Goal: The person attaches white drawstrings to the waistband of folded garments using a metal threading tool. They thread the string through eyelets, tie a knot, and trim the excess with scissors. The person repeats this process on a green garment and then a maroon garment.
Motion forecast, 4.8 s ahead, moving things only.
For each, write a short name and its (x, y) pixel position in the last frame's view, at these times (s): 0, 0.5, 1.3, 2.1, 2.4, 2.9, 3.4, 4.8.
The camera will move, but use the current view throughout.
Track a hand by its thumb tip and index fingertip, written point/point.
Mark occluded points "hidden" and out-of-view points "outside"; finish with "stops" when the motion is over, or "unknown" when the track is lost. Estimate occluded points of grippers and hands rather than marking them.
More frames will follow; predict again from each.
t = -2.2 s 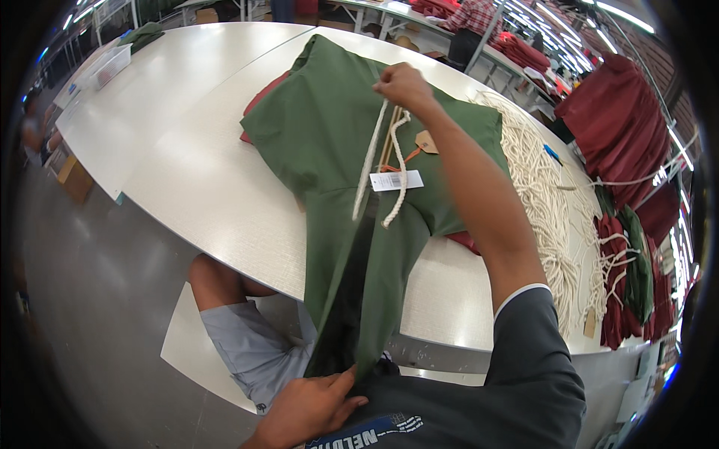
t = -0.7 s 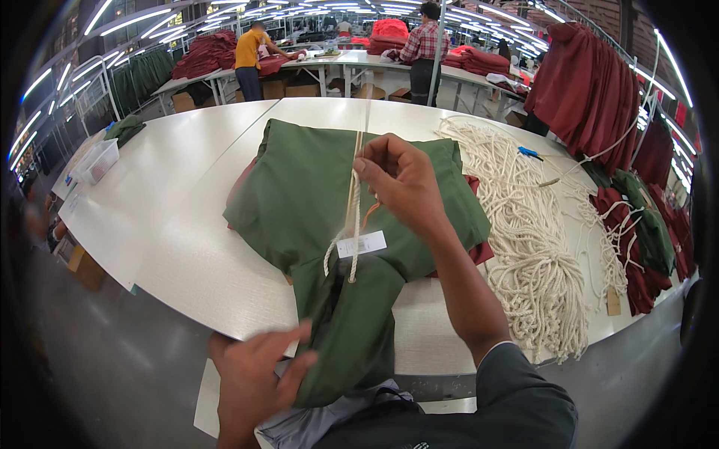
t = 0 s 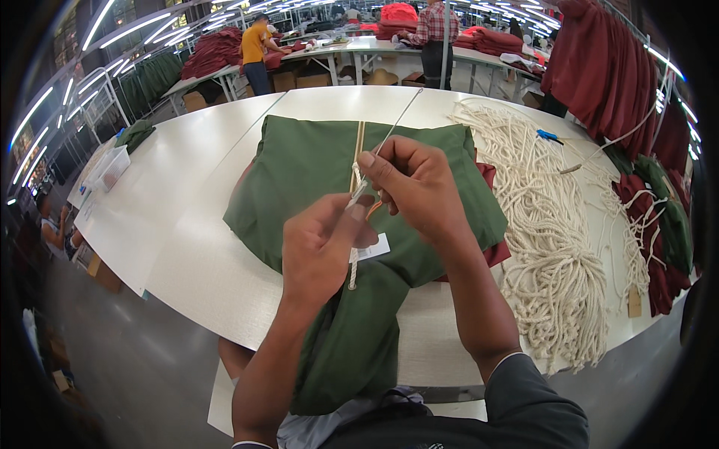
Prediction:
white drawstring: (357, 208) (385, 215) (365, 291) (326, 261) (324, 266) (296, 270) (337, 304) (307, 303)
metal threading tool: (388, 137) (406, 164) (505, 143) (361, 201) (357, 204) (349, 195) hidden (406, 229)
left hand: (357, 207)/(366, 204) (384, 223)/(392, 228) (378, 307)/(381, 307) (334, 270)/(343, 265) (336, 272)/(341, 264) (319, 266)/(327, 258) (304, 267)/(312, 250) (294, 311)/(287, 265)
right hand: (363, 155)/(374, 174) (416, 126)/(402, 146) (518, 108)/(513, 130) (348, 175)/(342, 188) (343, 181)/(340, 191) (338, 182)/(340, 193) (301, 193)/(307, 204) (394, 196)/(389, 184)

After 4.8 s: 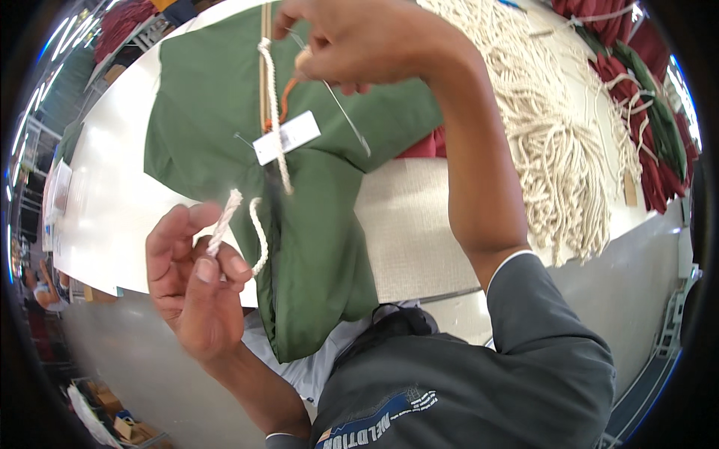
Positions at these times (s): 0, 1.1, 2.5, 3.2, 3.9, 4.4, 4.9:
white drawstring: (219, 241) (270, 248) (233, 196) (238, 214) (252, 221) (232, 214) (221, 212)
left hand: (205, 260)/(181, 201) (259, 258)/(246, 204) (227, 205)/(233, 187) (245, 212)/(252, 204) (254, 224)/(248, 219) (226, 216)/(221, 204) (218, 214)/(219, 208)
right hand: (302, 58)/(297, 48) (305, 256)/(262, 226) (248, 204)/(241, 202) (230, 200)/(235, 197) (232, 212)/(235, 205) (222, 197)/(243, 202) (232, 223)/(230, 213)

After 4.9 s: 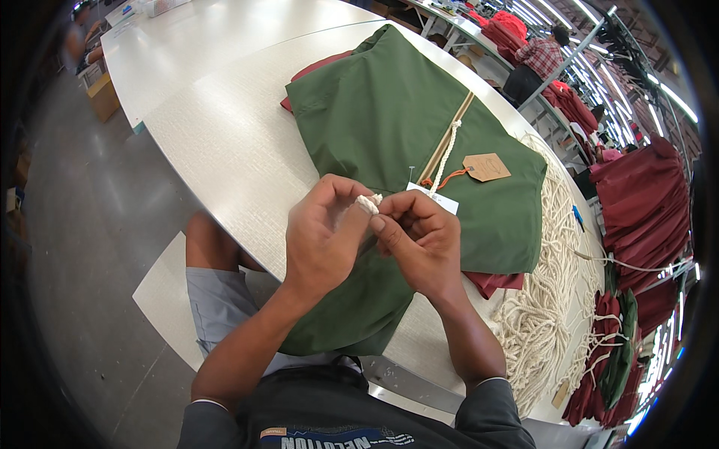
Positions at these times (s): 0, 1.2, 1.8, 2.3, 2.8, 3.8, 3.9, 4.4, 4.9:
white drawstring: (370, 204) (380, 202) (377, 205) (382, 210) (388, 210) (373, 234) (375, 243) (378, 255) (368, 266)
left hand: (367, 203)/(367, 199) (368, 211)/(374, 206) (366, 201)/(373, 204) (367, 206)/(375, 206) (371, 214)/(370, 213) (391, 180)/(357, 206) (396, 190)/(361, 215) (397, 213)/(357, 233) (386, 213)/(354, 234)
right hand: (373, 220)/(373, 211) (387, 211)/(390, 202) (384, 214)/(390, 201) (396, 213)/(398, 206) (402, 216)/(405, 202) (373, 248)/(388, 257) (376, 257)/(388, 265) (378, 265)/(376, 261) (362, 281)/(375, 286)

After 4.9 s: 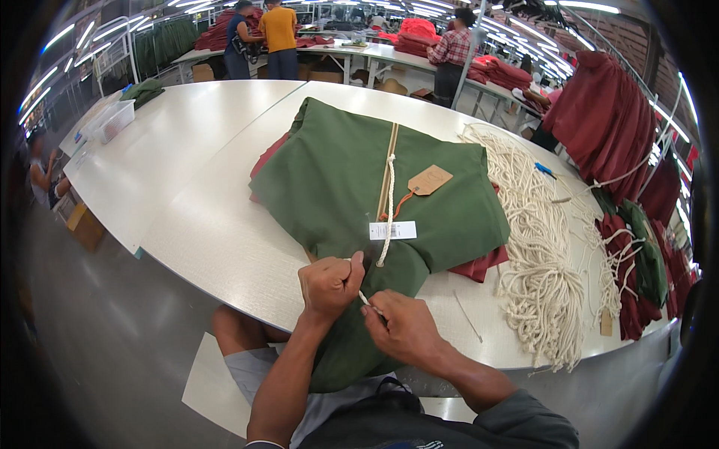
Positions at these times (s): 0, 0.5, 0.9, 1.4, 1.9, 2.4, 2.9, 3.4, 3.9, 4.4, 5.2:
white drawstring: (364, 299) (408, 294) (418, 299) (426, 301) (403, 308) (423, 314) (412, 308) (371, 290) (370, 284) (370, 281) (388, 284)
blue and orange scissors: hidden hidden hidden hidden hidden hidden (464, 426) outside outside (512, 382) (448, 353)
left hand: (360, 254)/(344, 279) (400, 298)/(398, 292) (411, 297)/(408, 299) (423, 304)/(428, 294) (417, 312)/(415, 311) (424, 317)/(427, 316) (420, 317)/(425, 309) (426, 315)/(428, 307) (424, 306)/(425, 311) (424, 302)/(425, 305) (436, 309)/(439, 307)
right hand: (364, 311)/(376, 311) (408, 304)/(416, 283) (426, 307)/(427, 297) (433, 308)/(435, 295) (427, 311)/(432, 307) (445, 314)/(451, 315) (510, 338)/(511, 340) outside outside (492, 390)/(493, 386) (416, 379)/(449, 370)

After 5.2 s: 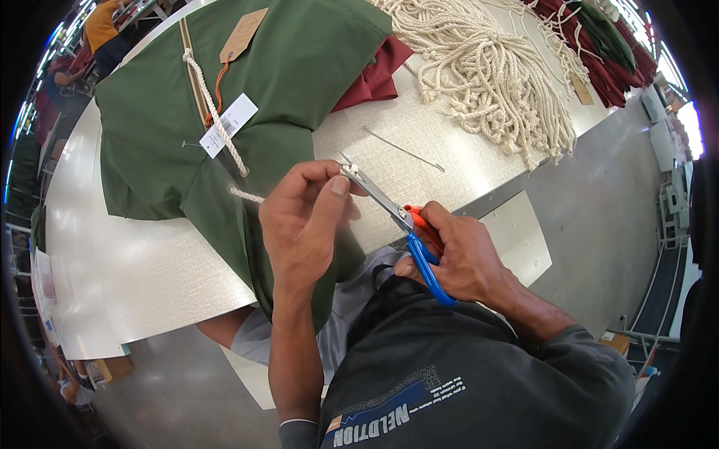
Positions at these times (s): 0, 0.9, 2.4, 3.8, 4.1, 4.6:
green hooded jacket: (230, 123) (230, 123) (230, 123) (218, 120) (215, 120) (218, 128)
white drawstring: (253, 198) (258, 199) (175, 148) (215, 122) (207, 120) (202, 112)
blue and orange scissors: (404, 219) (417, 236) (484, 282) hidden hidden hidden
left hand: (340, 180)/(344, 173) (355, 187)/(362, 185) (144, 89)/(150, 84) (294, 290)/(278, 291) (326, 303)/(315, 300) (348, 321)/(341, 324)
right hand: (388, 272)/(425, 231) (397, 283)/(435, 249) (479, 304)/(493, 301) (201, 83)/(191, 89) (186, 71)/(179, 72) (178, 56)/(173, 62)

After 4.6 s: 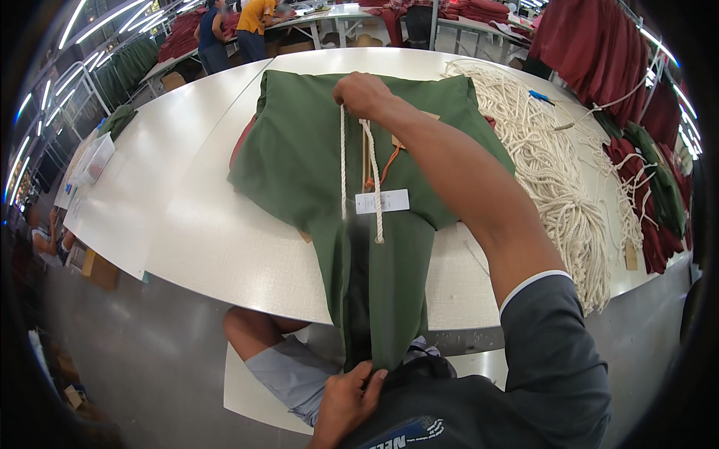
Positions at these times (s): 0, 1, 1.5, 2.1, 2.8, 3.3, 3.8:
green hooded jacket: (368, 185) (370, 179) (369, 182) (370, 82) (387, 153) (377, 109) (387, 134)
white drawstring: (343, 157) (357, 164) (357, 164) outside (343, 145) (317, 16) (334, 107)
left hand: (383, 373)/(375, 373) (305, 230)/(309, 234) (295, 206)/(308, 204) outside (293, 156)/(294, 163) (264, 15)/(276, 24) (258, 112)/(264, 113)
right hand: (350, 102)/(342, 103) (435, 227)/(441, 233) (444, 216)/(431, 214) outside (478, 156)/(475, 186) (450, 5)/(428, 13) (474, 115)/(463, 136)

